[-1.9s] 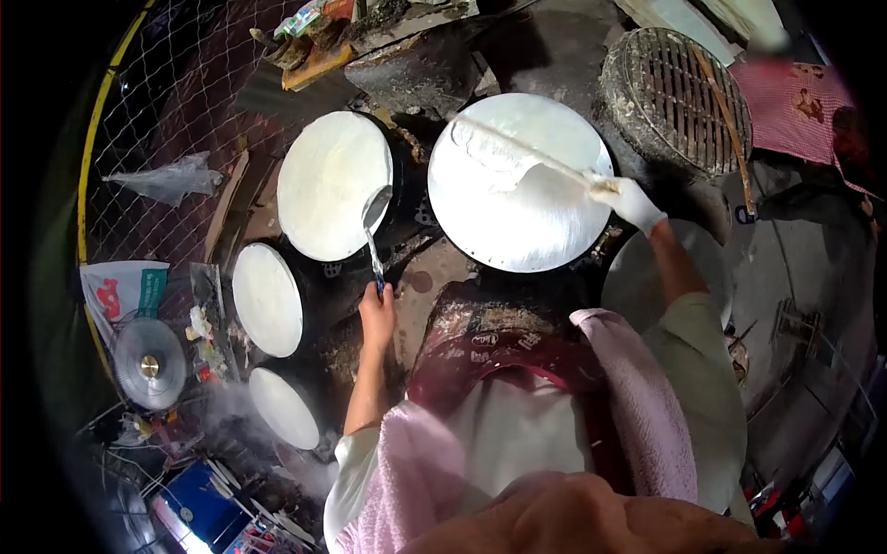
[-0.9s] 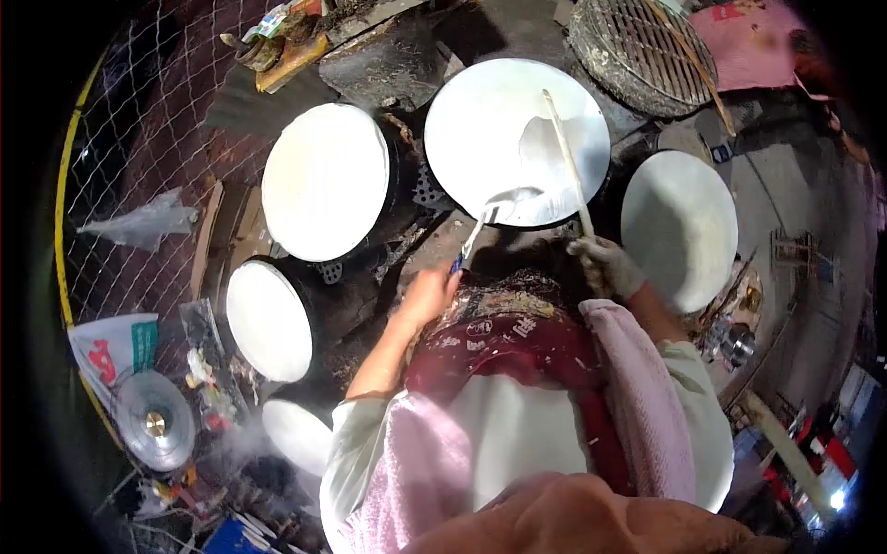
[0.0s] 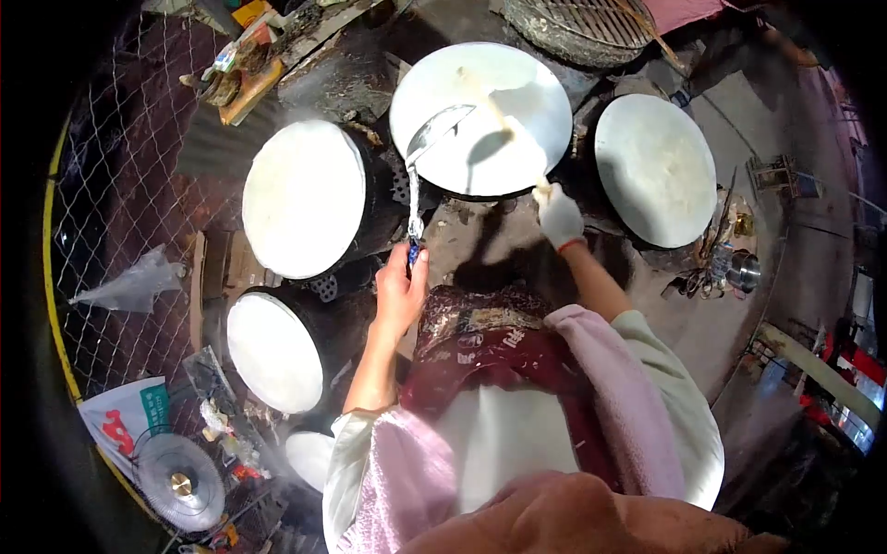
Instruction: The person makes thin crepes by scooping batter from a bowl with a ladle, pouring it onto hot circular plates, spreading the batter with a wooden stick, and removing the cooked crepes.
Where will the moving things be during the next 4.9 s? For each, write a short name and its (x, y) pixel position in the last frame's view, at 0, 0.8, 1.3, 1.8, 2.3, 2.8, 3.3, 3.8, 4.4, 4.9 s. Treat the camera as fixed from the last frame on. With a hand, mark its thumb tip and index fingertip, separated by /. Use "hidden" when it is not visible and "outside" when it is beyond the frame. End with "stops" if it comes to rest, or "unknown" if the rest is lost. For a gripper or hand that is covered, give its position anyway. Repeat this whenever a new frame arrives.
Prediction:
metal ladle with blue grip: (414, 198) (481, 158) (487, 141) (483, 134) (479, 91) (480, 138) (424, 152) (226, 288) (183, 338) (182, 332)
long flat wooden stick: (516, 138) (537, 115) (507, 58) (569, 119) (554, 138) (517, 150) (525, 151) (331, 130) (278, 132) (279, 129)
left hand: (424, 252)/(416, 256) (494, 216)/(486, 218) (495, 185)/(490, 195) (498, 151)/(498, 162) (486, 105)/(486, 114) (491, 145)/(495, 150) (414, 169)/(432, 177) (230, 311)/(241, 305) (188, 356)/(192, 351) (186, 349)/(188, 344)
right hand: (532, 191)/(541, 195) (574, 169)/(585, 152) (560, 125)/(565, 106) (594, 177)/(590, 178) (587, 202)/(583, 197) (538, 209)/(532, 212) (559, 198)/(554, 194) (384, 181)/(396, 158) (326, 176)/(330, 134) (325, 168)/(334, 126)

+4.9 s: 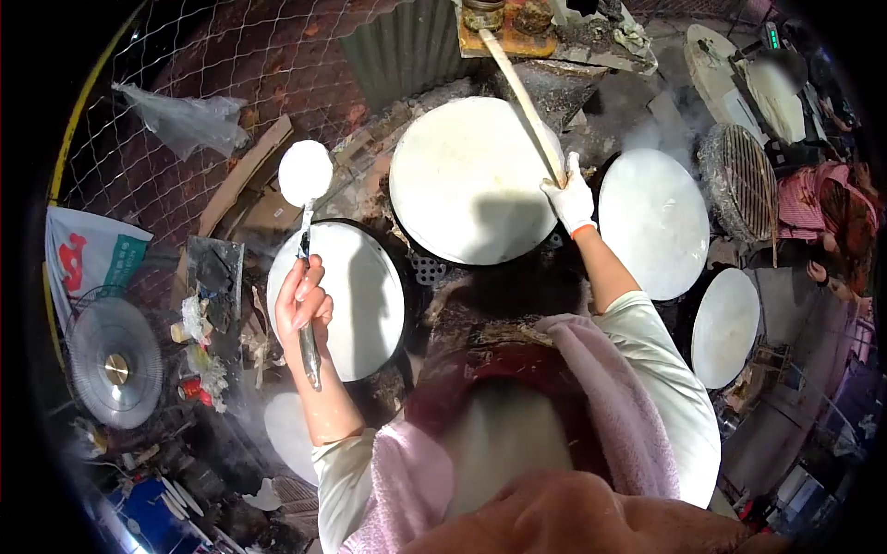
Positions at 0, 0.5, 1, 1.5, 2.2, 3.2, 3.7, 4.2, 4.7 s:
metal ladle with blue grip: (305, 238) (308, 223) (315, 213) (456, 206) (504, 396) (463, 550) (496, 534) outside outside
long flat wooden stick: (527, 108) (554, 107) (591, 107) (790, 101) (717, 143) (483, 512) (507, 522) (531, 546) (489, 494)
thin round crepe: (473, 180) (472, 178) (489, 159) (782, 206) (753, 188) stops
left hand: (293, 264)/(309, 261) (297, 249)/(318, 244) (306, 242)/(328, 239) (431, 229)/(461, 225) (505, 443)/(530, 442) (479, 551)/(479, 548) (501, 532)/(507, 529) outside outside
right hand: (546, 182)/(577, 154) (545, 178)/(546, 170) (567, 155)/(575, 138) (817, 176)/(818, 166) (740, 203)/(743, 196) (532, 513)/(519, 505) (537, 519)/(524, 508) (564, 530)/(552, 525) (548, 486)/(536, 479)

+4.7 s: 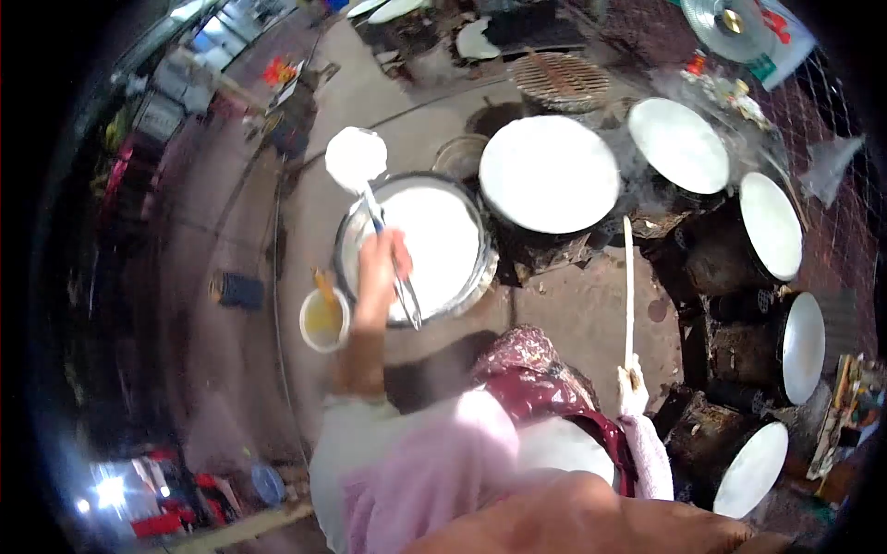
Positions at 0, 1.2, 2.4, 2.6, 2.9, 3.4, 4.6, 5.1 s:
metal ladle with blue grip: (376, 216) (828, 376) (823, 274) (818, 271) (814, 280) (812, 282) (796, 325) (812, 258)
long flat wooden stick: (629, 298) (816, 400) (825, 353) (824, 377) (822, 371) (826, 356) (804, 386) (807, 325)
left hand: (387, 228)/(401, 236) (827, 377)/(821, 381) (815, 282)/(812, 282) (810, 282)/(806, 282) (808, 288)/(805, 288) (807, 294)/(803, 291) (788, 318)/(789, 316) (804, 262)/(801, 262)
right hand: (621, 373)/(633, 359) (792, 415)/(794, 423) (812, 377)/(805, 379) (811, 395)/(807, 396) (818, 395)/(815, 393) (819, 391)/(814, 389) (800, 411)/(796, 405) (787, 330)/(780, 337)

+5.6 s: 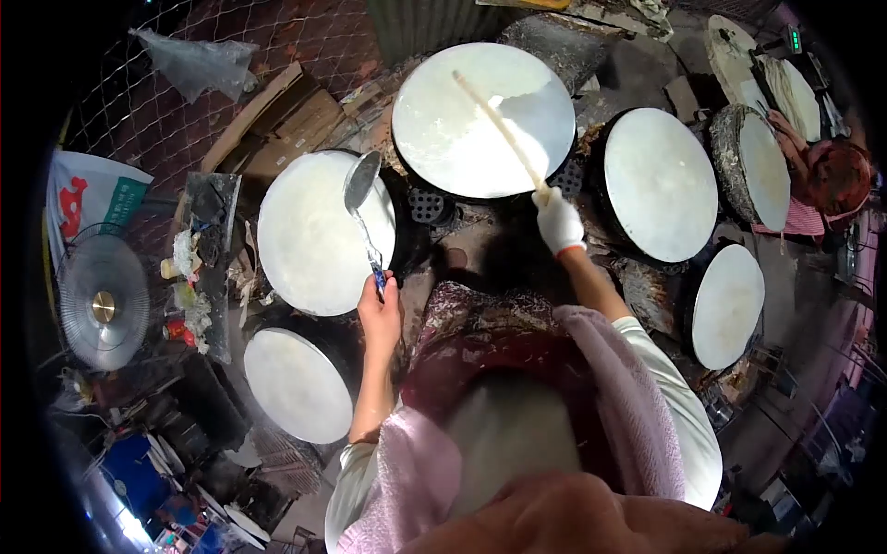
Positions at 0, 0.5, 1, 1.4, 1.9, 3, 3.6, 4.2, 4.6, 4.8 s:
metal ladle with blue grip: (369, 242) (421, 235) (424, 229) (442, 212) (502, 93) (452, 106) (709, 305) (757, 308) (749, 246) (740, 216)
long flat wooden stick: (504, 133) (539, 110) (533, 74) (579, 144) (571, 144) (531, 209) (763, 363) (799, 333) (831, 285) (856, 263)
thin round crepe: (728, 306) (728, 306) (728, 306) (728, 306) (728, 306) (728, 306) (728, 306) (752, 320) (782, 304) (801, 267)
left hand: (390, 279)/(391, 277) (446, 271)/(446, 269) (448, 265)/(444, 264) (462, 250)/(460, 250) (509, 109)/(506, 117) (456, 120)/(465, 127) (691, 307)/(700, 324) (747, 311)/(752, 324) (738, 249)/(747, 263) (729, 221)/(738, 235)
right hand: (533, 198)/(543, 200) (567, 174)/(574, 179) (556, 104)/(566, 90) (583, 199)/(580, 191) (595, 204)/(590, 197) (555, 252)/(559, 241) (725, 374)/(725, 376) (766, 353)/(775, 353) (812, 317)/(821, 312) (843, 273)/(851, 268)

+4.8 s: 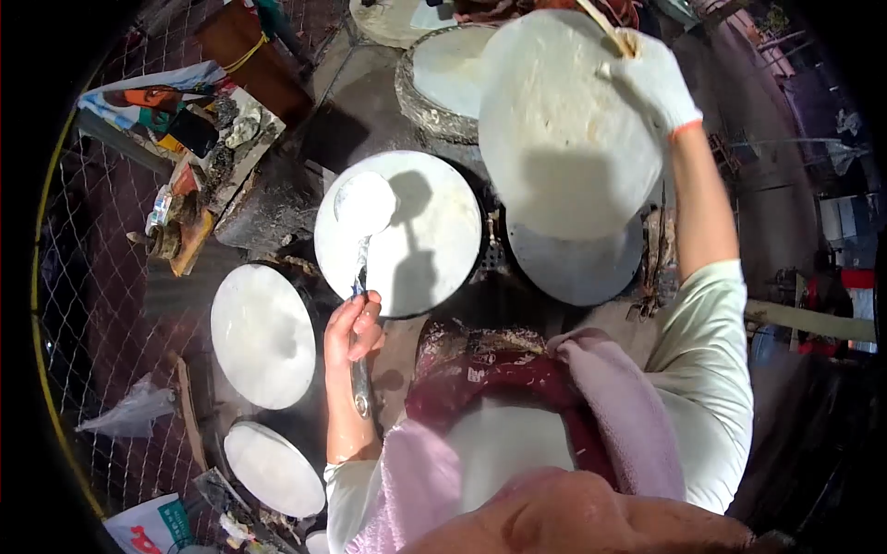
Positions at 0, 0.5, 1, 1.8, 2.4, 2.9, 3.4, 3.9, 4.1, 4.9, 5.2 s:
metal ladle with blue grip: (360, 274) (308, 271) (376, 253) (595, 207) (530, 267) (520, 288) (529, 312) (533, 330) (520, 327) (560, 319) (571, 328)
long flat wooden stick: (604, 25) (413, 79) (431, 104) (637, 236) (606, 216) (604, 216) (602, 197) (581, 226) (584, 193) (608, 271) (608, 270)
thin round crepe: (568, 125) (480, 52) (479, 83) stops
left hand: (354, 298)/(374, 295) (309, 290)/(325, 287) (384, 279)/(399, 281) (599, 234)/(589, 231) (542, 300)/(535, 303) (539, 317)/(537, 325) (549, 334)/(548, 341) (558, 350)/(554, 356) (544, 349)/(541, 356) (565, 364)/(557, 364) (577, 364)/(569, 364)
right hand: (603, 64)/(609, 39) (460, 75)/(450, 63) (457, 118)/(459, 99) (646, 283)/(651, 269) (622, 270)/(616, 266) (636, 255)/(632, 244) (635, 232)/(627, 224) (636, 246)/(623, 239) (631, 218)/(622, 210) (660, 275)/(649, 270) (615, 311)/(610, 316)

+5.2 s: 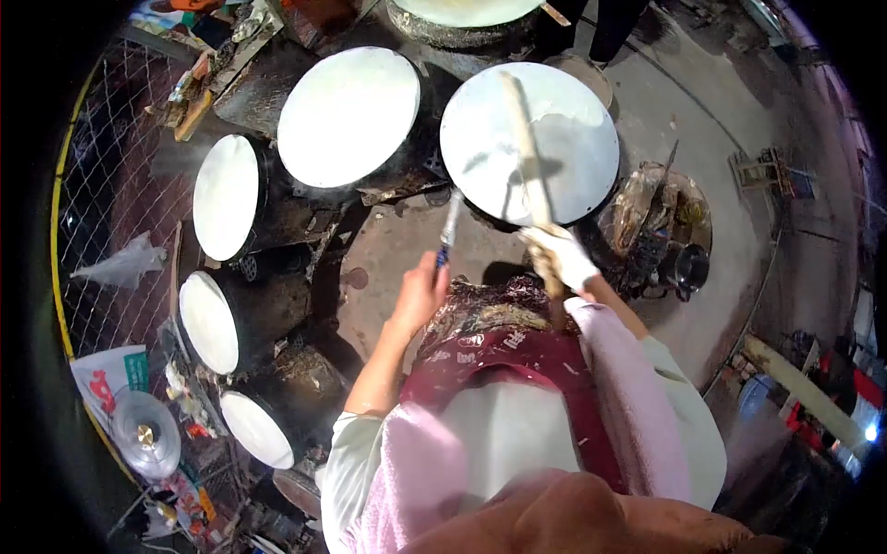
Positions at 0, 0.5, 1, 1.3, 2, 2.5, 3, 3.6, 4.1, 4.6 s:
metal ladle with blue grip: (450, 224) (365, 256) (422, 244) (459, 244) (463, 255) (488, 231) (508, 144) (509, 201) (471, 214) (276, 316)
long flat wooden stick: (534, 180) (540, 203) (534, 207) (589, 151) (545, 118) (625, 170) (585, 175) (580, 192) (557, 206) (411, 152)
left hand: (445, 268)/(438, 267) (379, 295)/(378, 299) (440, 287)/(438, 293) (480, 287)/(477, 295) (486, 295)/(483, 297) (505, 276)/(503, 280) (521, 168)/(519, 174) (525, 212)/(526, 215) (457, 249)/(480, 253) (282, 336)/(289, 334)
right hand: (532, 232)/(527, 238) (522, 229)/(516, 240) (564, 246)/(569, 248) (605, 213)/(606, 222) (603, 165)/(603, 141) (635, 234)/(627, 226) (621, 241)/(617, 229) (578, 266)/(577, 256) (586, 254)/(584, 243) (457, 219)/(461, 209)

